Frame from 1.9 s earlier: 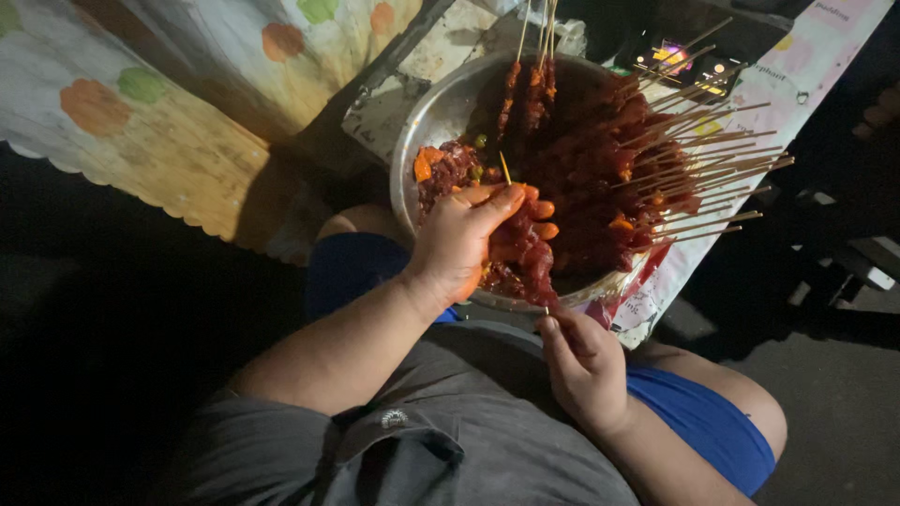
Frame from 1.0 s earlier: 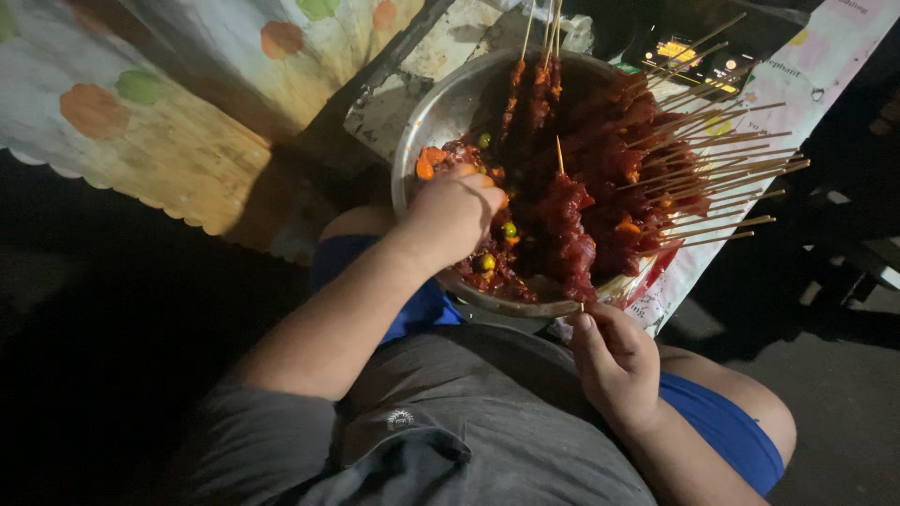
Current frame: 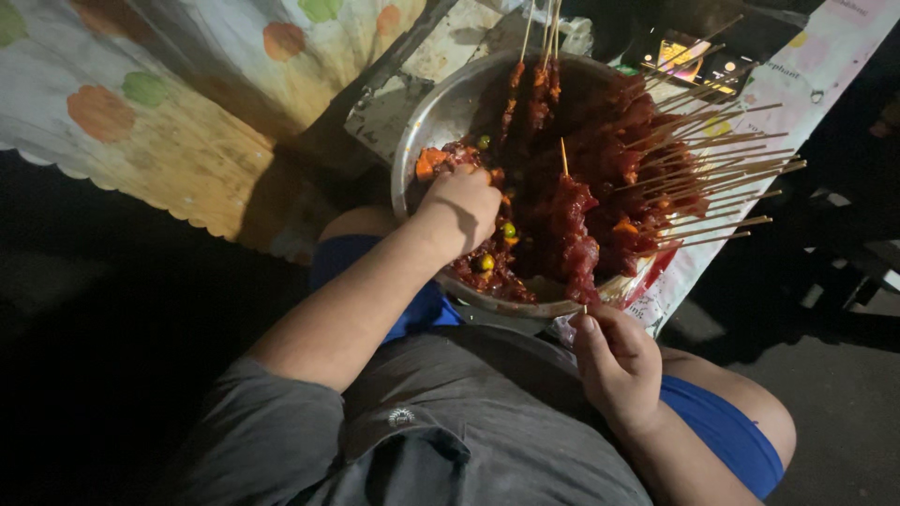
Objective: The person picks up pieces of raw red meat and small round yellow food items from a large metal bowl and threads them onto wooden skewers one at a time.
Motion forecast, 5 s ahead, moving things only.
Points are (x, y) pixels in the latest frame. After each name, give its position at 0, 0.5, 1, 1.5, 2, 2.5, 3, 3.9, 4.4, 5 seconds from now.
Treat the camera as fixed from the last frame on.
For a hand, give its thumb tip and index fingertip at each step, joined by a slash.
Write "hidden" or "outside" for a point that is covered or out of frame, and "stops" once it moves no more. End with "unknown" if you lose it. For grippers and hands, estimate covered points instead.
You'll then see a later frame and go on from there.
wooden skewer of dark red meat: (575, 238) (562, 241) (536, 253) (534, 258) (536, 260) (539, 261) (541, 251) (545, 244) (631, 187) (642, 229)
small chunk of raw red meat: hidden (476, 162) (473, 149) (478, 150) (485, 170) (502, 184) (521, 187) (524, 181) (602, 121) (580, 227)
left hand: (486, 221)/(484, 210) (470, 158)/(485, 159) (481, 146)/(498, 133) (481, 147)/(496, 144) (496, 171)/(507, 167) (513, 195)/(526, 190) (539, 231)/(552, 215) (549, 251)/(562, 224) (510, 219)/(505, 165) (498, 213)/(496, 176)
right hand: (586, 321)/(575, 325) (577, 324)/(567, 326) (561, 338)/(555, 327) (561, 338)/(559, 330) (565, 337)/(563, 323) (566, 339)/(566, 327) (567, 334)/(564, 329) (570, 330)/(565, 326) (710, 288)/(689, 279) (743, 252)/(738, 245)

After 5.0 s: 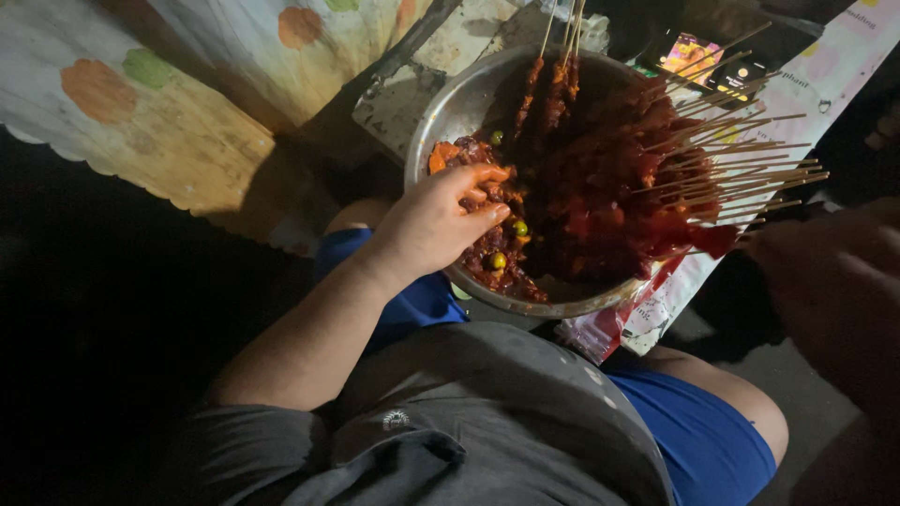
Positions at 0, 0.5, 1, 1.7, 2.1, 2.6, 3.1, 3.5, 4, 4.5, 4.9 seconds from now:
wooden skewer of dark red meat: (654, 231) (612, 215) hidden hidden hidden hidden hidden hidden hidden hidden hidden
wooden skewer of red and orange meat: (532, 82) (532, 82) (532, 82) (542, 77) (529, 106) (526, 245) (564, 200) (551, 197) (546, 203) (541, 201) (526, 199)
left hand: (509, 210)/(508, 172) (523, 230)/(522, 197) (530, 230)/(529, 201) (540, 112)/(524, 107) (522, 127)/(526, 132) (510, 244)/(525, 231) (560, 225)/(573, 220) (564, 218)/(580, 234) (556, 226)/(573, 240) (552, 223)/(573, 241) (544, 215)/(560, 224)
right hand: (758, 258)/(753, 250) (688, 202)/(676, 203) (840, 370)/(756, 309) (616, 339)/(560, 338) (613, 337)/(622, 300) (585, 307)/(584, 286) (554, 303)/(544, 292) (567, 304)/(554, 305) (572, 298)/(557, 310) (571, 293)/(556, 306) (567, 297)/(558, 289)

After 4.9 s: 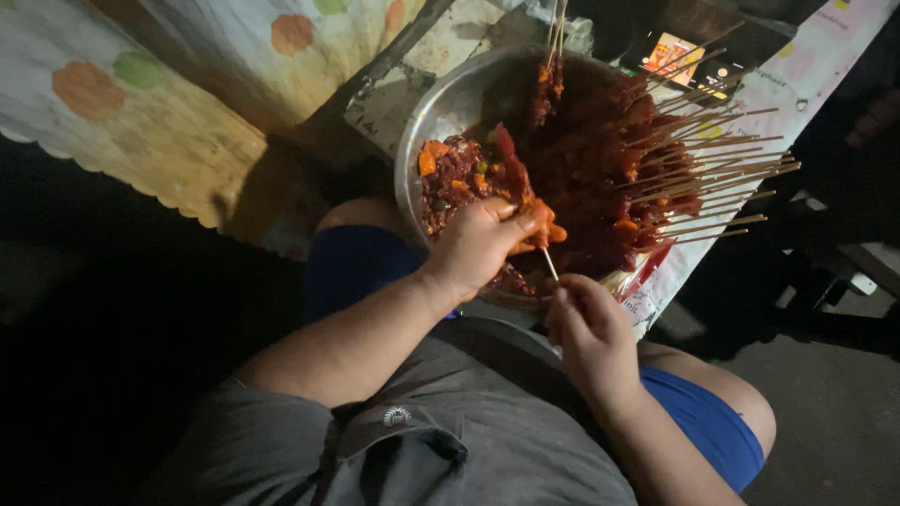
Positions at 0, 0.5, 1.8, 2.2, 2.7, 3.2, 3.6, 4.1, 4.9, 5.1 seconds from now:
wooden skewer of red and orange meat: (523, 191) (536, 176) (519, 185) (518, 205) (515, 207) (526, 215) (525, 216) (530, 210) (531, 232) (534, 236)
left hand: (537, 209)/(553, 218) (543, 216)/(566, 229) (541, 216)/(557, 224) (507, 162)/(527, 163) (511, 176)/(524, 168) (525, 199)/(542, 202) (516, 194)/(538, 204) (534, 206)/(555, 213) (513, 177)/(540, 192) (514, 187)/(541, 184)
right hand: (560, 289)/(551, 282) (569, 287)/(561, 296) (560, 282)/(563, 268) (561, 298)/(554, 292) (551, 299)/(554, 290) (544, 310)/(546, 311) (566, 306)/(552, 319) (551, 310)/(550, 303) (541, 316)/(545, 314) (552, 319)/(551, 310)

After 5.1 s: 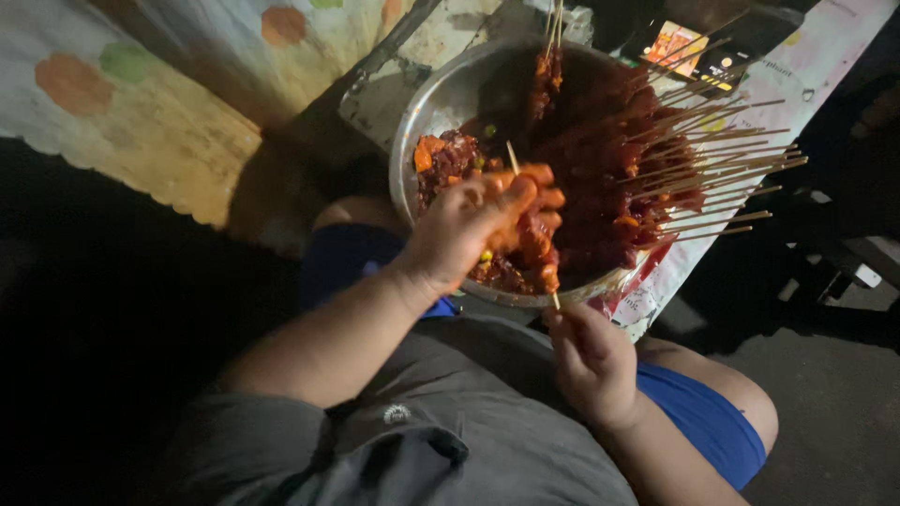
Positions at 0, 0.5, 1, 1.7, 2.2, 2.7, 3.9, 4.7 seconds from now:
wooden skewer of red and orange meat: (536, 236) (567, 216) (568, 216) (562, 219) (559, 218) (561, 218) (569, 223) (550, 229)
piece of raw red meat: hidden hidden hidden hidden hidden hidden (485, 168) (460, 144)
left hand: (516, 187)/(544, 183) (467, 212)/(472, 214) (470, 230)/(472, 225) (483, 244)/(484, 242) (487, 236)/(485, 230) (499, 247)/(490, 229) (488, 182)/(493, 153) (473, 142)/(482, 145)
right hand: (555, 320)/(554, 310) (581, 309)/(580, 302) (582, 310)/(580, 303) (578, 313)/(576, 304) (577, 313)/(575, 305) (577, 314)/(576, 304) (585, 312)/(580, 306) (574, 317)/(573, 308)

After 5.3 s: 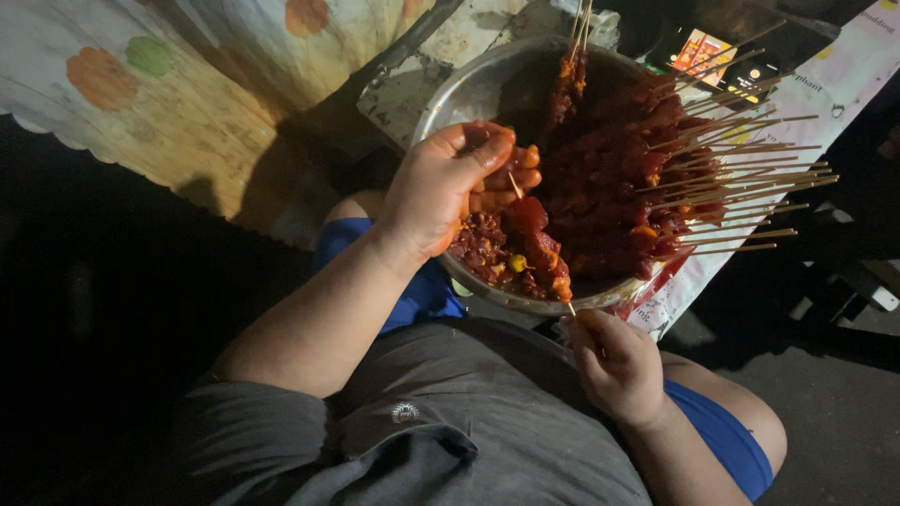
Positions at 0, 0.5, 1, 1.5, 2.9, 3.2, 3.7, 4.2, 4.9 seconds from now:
wooden skewer of red and orange meat: (543, 247) (544, 239) (542, 236) (542, 245) (661, 131) (641, 104) (633, 108) hidden hidden
wooden skewer of red meat with orange end piece: hidden hidden hidden hidden hidden hidden hidden (587, 78) (544, 229)
piece of raw red meat: (488, 138) (515, 158) (520, 171) (518, 181) (602, 124) (601, 121) hidden hidden hidden
left hand: (495, 138)/(512, 140) (515, 159)/(540, 168) (509, 166)/(541, 174) (522, 182)/(551, 195) (521, 238)/(518, 199) (519, 241)/(514, 199) (528, 194)/(517, 170) (578, 119)/(566, 111) (516, 244)/(530, 213)
right hand: (574, 331)/(574, 317) (581, 336)/(574, 314) (578, 332)/(576, 313) (573, 335)/(570, 324) (797, 172)/(797, 174) (748, 63)/(763, 60) (735, 106)/(757, 71) (687, 365)/(694, 351) (660, 310)/(686, 250)

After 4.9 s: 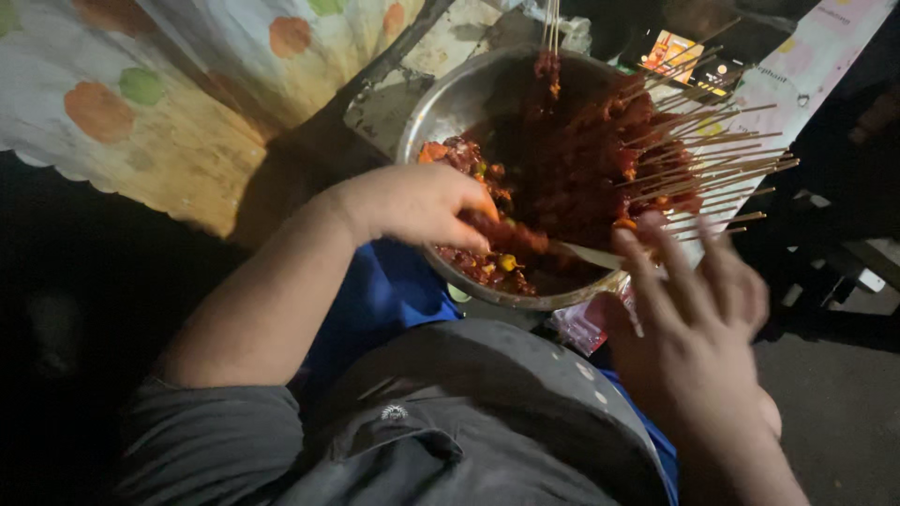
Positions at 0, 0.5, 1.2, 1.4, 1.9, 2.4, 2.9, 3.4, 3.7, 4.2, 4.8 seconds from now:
wooden skewer of red meat with orange end piece: (509, 235) (540, 201) (537, 208) (526, 208) (524, 198) (527, 206) (529, 209) (531, 222) (528, 240) (528, 239) (553, 233)
left hand: (483, 250)/(496, 220) (535, 220)/(553, 230) (553, 241)/(563, 253) (542, 241)/(557, 250) (544, 239)/(559, 252) (549, 249)/(561, 258) (535, 215)/(553, 227) (522, 194)/(547, 213) (493, 178)/(519, 168) (512, 186)/(536, 197) (449, 178)/(450, 172)
right hand: (615, 304)/(632, 246) (555, 308)/(537, 304) (554, 312)/(540, 321) (556, 309)/(545, 324) (551, 303)/(544, 308) (547, 303)/(537, 307) (548, 313)/(538, 318) (551, 320)/(543, 325) (550, 323)/(543, 327) (549, 323)/(541, 329) (573, 326)/(556, 321)

